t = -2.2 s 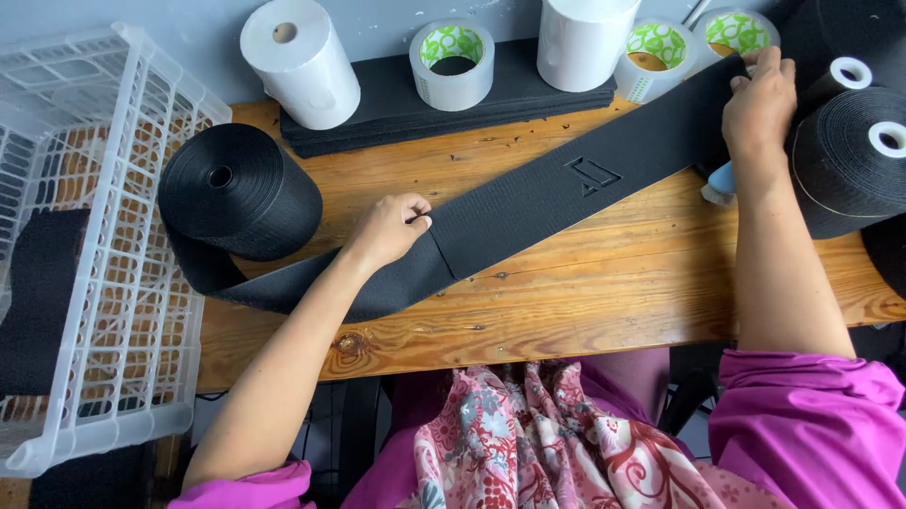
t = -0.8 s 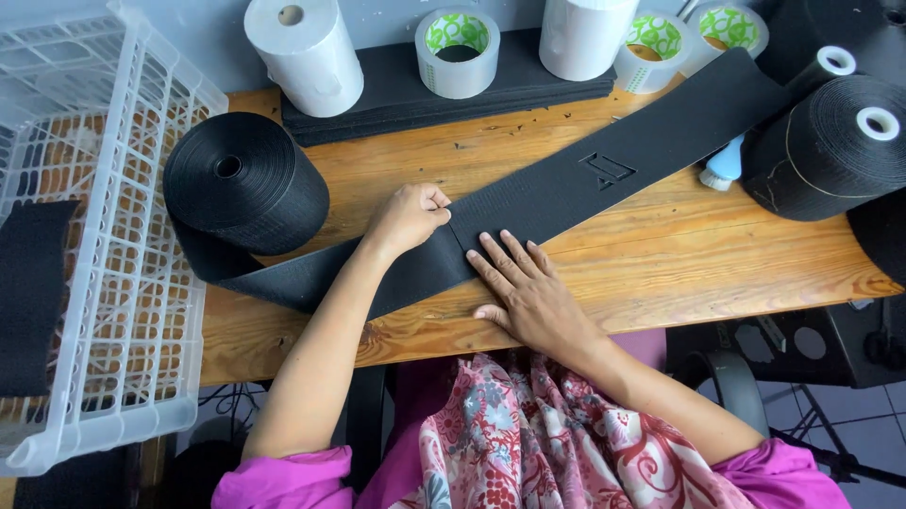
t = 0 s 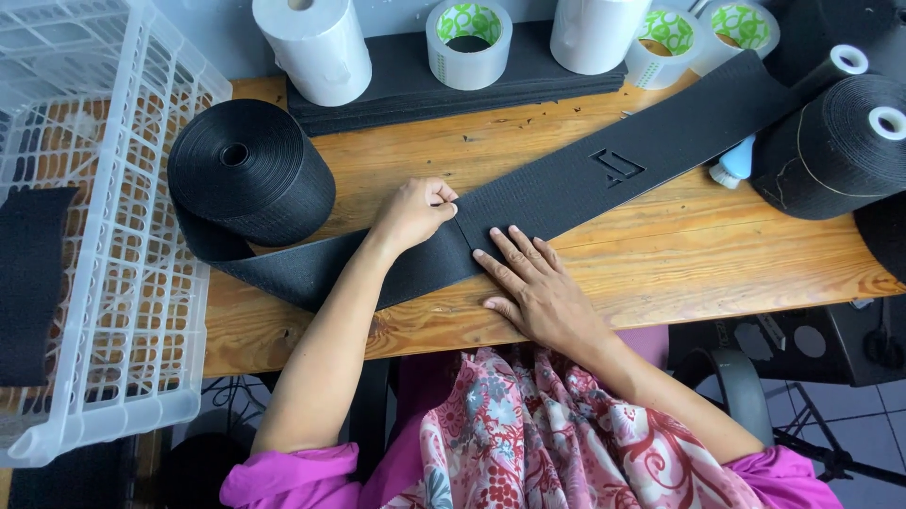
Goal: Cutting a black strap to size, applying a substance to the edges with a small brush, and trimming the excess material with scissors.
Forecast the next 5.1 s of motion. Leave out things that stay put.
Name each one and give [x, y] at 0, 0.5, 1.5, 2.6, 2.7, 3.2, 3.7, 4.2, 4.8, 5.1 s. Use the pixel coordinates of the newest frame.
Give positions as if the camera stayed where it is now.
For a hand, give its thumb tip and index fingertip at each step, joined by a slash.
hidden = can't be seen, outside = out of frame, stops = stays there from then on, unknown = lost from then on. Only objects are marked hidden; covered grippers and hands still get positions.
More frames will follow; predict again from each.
black-handled scissors: hidden hidden [743, 159] [702, 177] [699, 190] [669, 257] [668, 255] [668, 269] [619, 325] [559, 338]
right hand: [484, 306]/[476, 255] [480, 309]/[475, 252] [503, 293]/[505, 244] [692, 190]/[710, 193] [682, 207]/[701, 211] [691, 293]/[697, 283] [690, 291]/[684, 229] [700, 288]/[697, 260] [646, 346]/[628, 351] [565, 341]/[561, 375]

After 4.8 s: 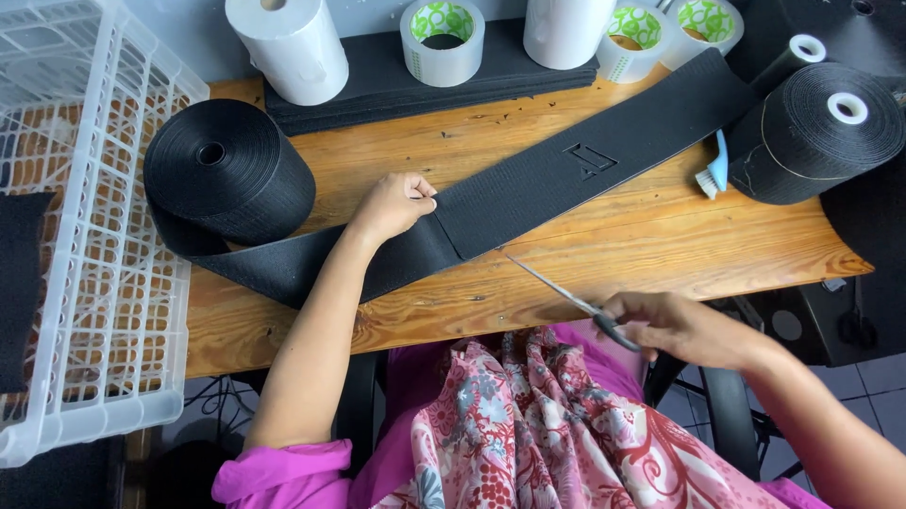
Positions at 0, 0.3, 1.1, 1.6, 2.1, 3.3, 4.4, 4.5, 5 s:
black-handled scissors: [587, 308] [530, 323] [487, 306] [483, 301] [473, 292] [479, 295] [481, 295] [479, 292] [474, 287]
right hand: [619, 330]/[603, 337] [542, 329]/[540, 364] [510, 315]/[511, 361] [499, 308]/[506, 355] [485, 287]/[500, 349] [498, 299]/[504, 346] [499, 301]/[508, 344] [492, 298]/[502, 342] [484, 292]/[497, 338]

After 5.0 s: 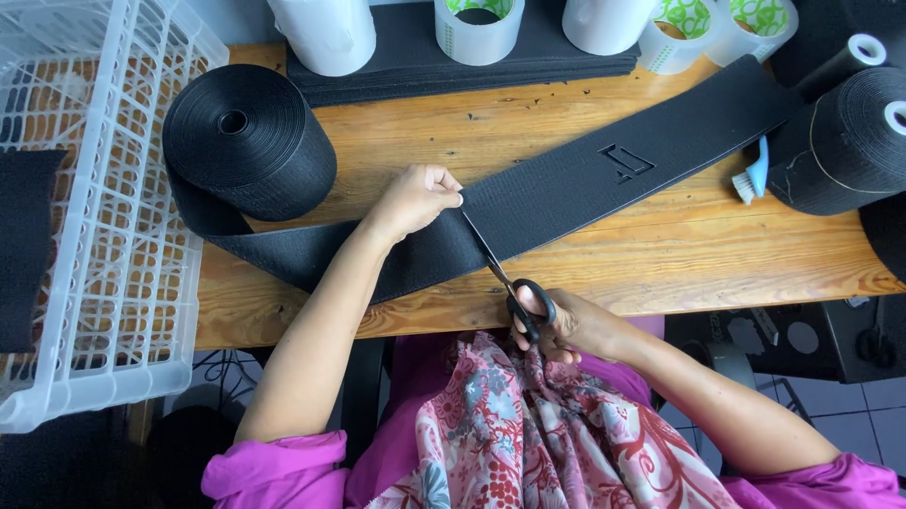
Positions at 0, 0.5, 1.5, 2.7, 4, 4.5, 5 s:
black-handled scissors: [508, 286] [510, 287] [505, 284] [503, 283] [497, 273] [491, 263] [491, 264]
right hand: [510, 288]/[518, 335] [516, 290]/[524, 331] [505, 290]/[517, 329] [505, 288]/[512, 332] [496, 275]/[504, 323] [491, 259]/[499, 313] [493, 264]/[499, 312]

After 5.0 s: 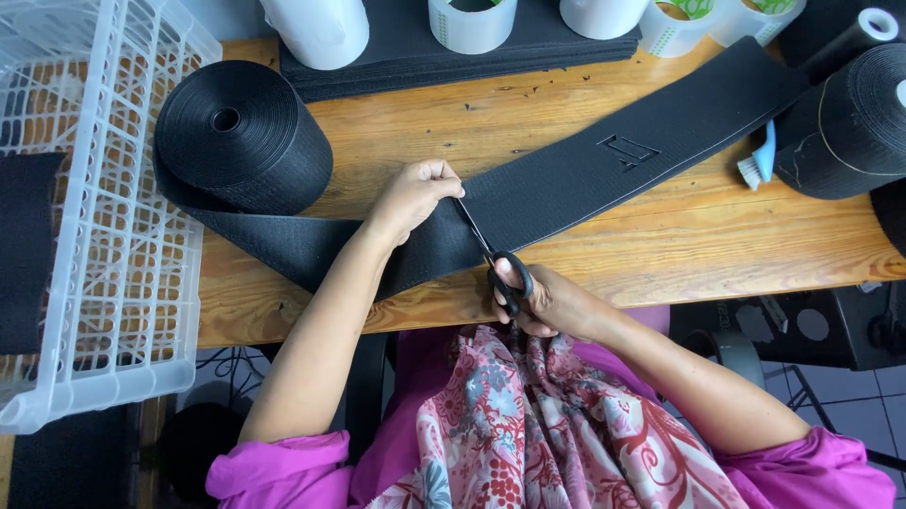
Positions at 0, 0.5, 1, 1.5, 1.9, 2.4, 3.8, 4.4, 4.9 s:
black-handled scissors: [490, 257] [489, 256] [485, 249] [485, 249] [485, 249] [484, 243] [485, 245] [487, 243] [552, 279]
right hand: [491, 258]/[499, 306] [492, 259]/[500, 307] [487, 249]/[495, 299] [485, 251]/[496, 301] [483, 251]/[495, 302] [485, 244]/[494, 296] [492, 249]/[496, 292] [482, 251]/[489, 283] [587, 306]/[597, 277]

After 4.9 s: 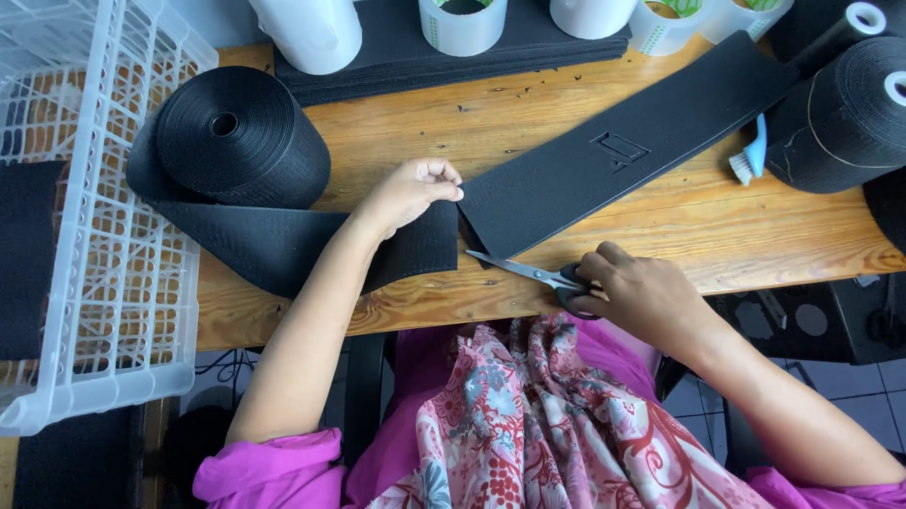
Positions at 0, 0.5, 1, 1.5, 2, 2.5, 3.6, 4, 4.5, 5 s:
black strap piece with logo cutout: [620, 148] [620, 148] [614, 147] [617, 150] [618, 150] [616, 153] [618, 156] [614, 157] [610, 155] [594, 136]
black-handled scissors: [546, 277] [587, 253] stops
left hand: [455, 198]/[459, 194] [458, 195]/[458, 195] [448, 184]/[458, 187] [411, 136]/[407, 146] [418, 170]/[432, 135] [440, 190]/[431, 155] [350, 101]/[372, 44] [324, 155]/[327, 118] [502, 177]/[480, 124] [501, 190]/[483, 137]
right hand: [581, 304]/[591, 275] [629, 257]/[635, 224] [503, 189]/[516, 162] [510, 177]/[519, 165] [511, 184]/[518, 163] [504, 225]/[506, 173] [502, 214]/[506, 174] [503, 215]/[507, 174] [498, 186]/[505, 159] [592, 84]/[589, 68]

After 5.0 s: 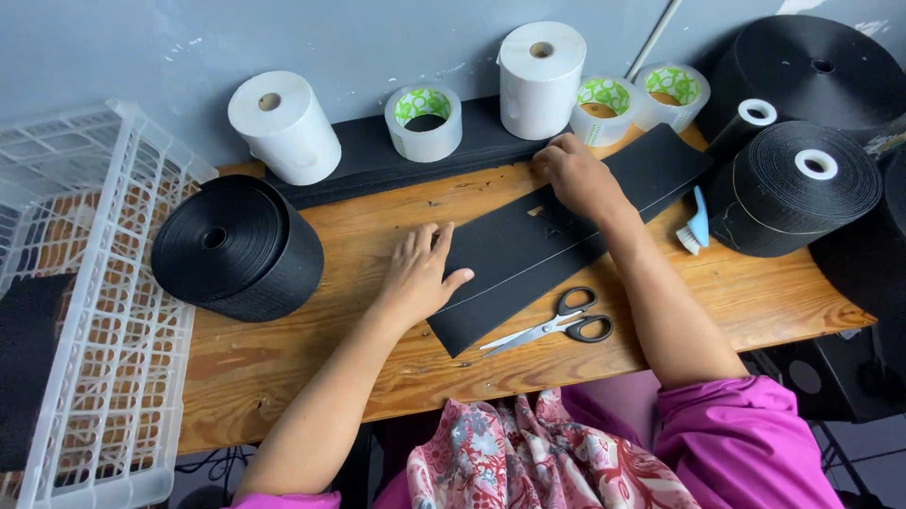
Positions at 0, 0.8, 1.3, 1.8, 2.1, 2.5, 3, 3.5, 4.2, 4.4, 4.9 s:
black strap piece with logo cutout: [552, 215] [550, 229] [520, 246] [473, 235] [462, 265] [473, 291] [446, 244] [429, 221] [416, 218] [413, 219] [407, 219]
small blue brush: [697, 225] [697, 225] [697, 225] [697, 225] [677, 229] [649, 199] [637, 155] [563, 158] [546, 159] [534, 174] [527, 175]
left hand: [469, 272]/[449, 225] [466, 305]/[464, 225] [465, 274]/[446, 218] [435, 238]/[427, 220] [426, 268]/[425, 237] [451, 295]/[456, 254] [398, 267]/[407, 214] [385, 252]/[380, 194] [379, 244]/[373, 187] [377, 243]/[371, 184] [371, 242]/[364, 182]
right hand: [544, 171]/[540, 158] [532, 259]/[515, 199] [502, 281]/[491, 226] [576, 137]/[582, 119] [655, 169]/[667, 162] [641, 157]/[642, 153] [631, 164]/[626, 161] [575, 158]/[565, 153] [560, 159]/[555, 157] [578, 156]/[575, 164] [565, 160]/[562, 167]

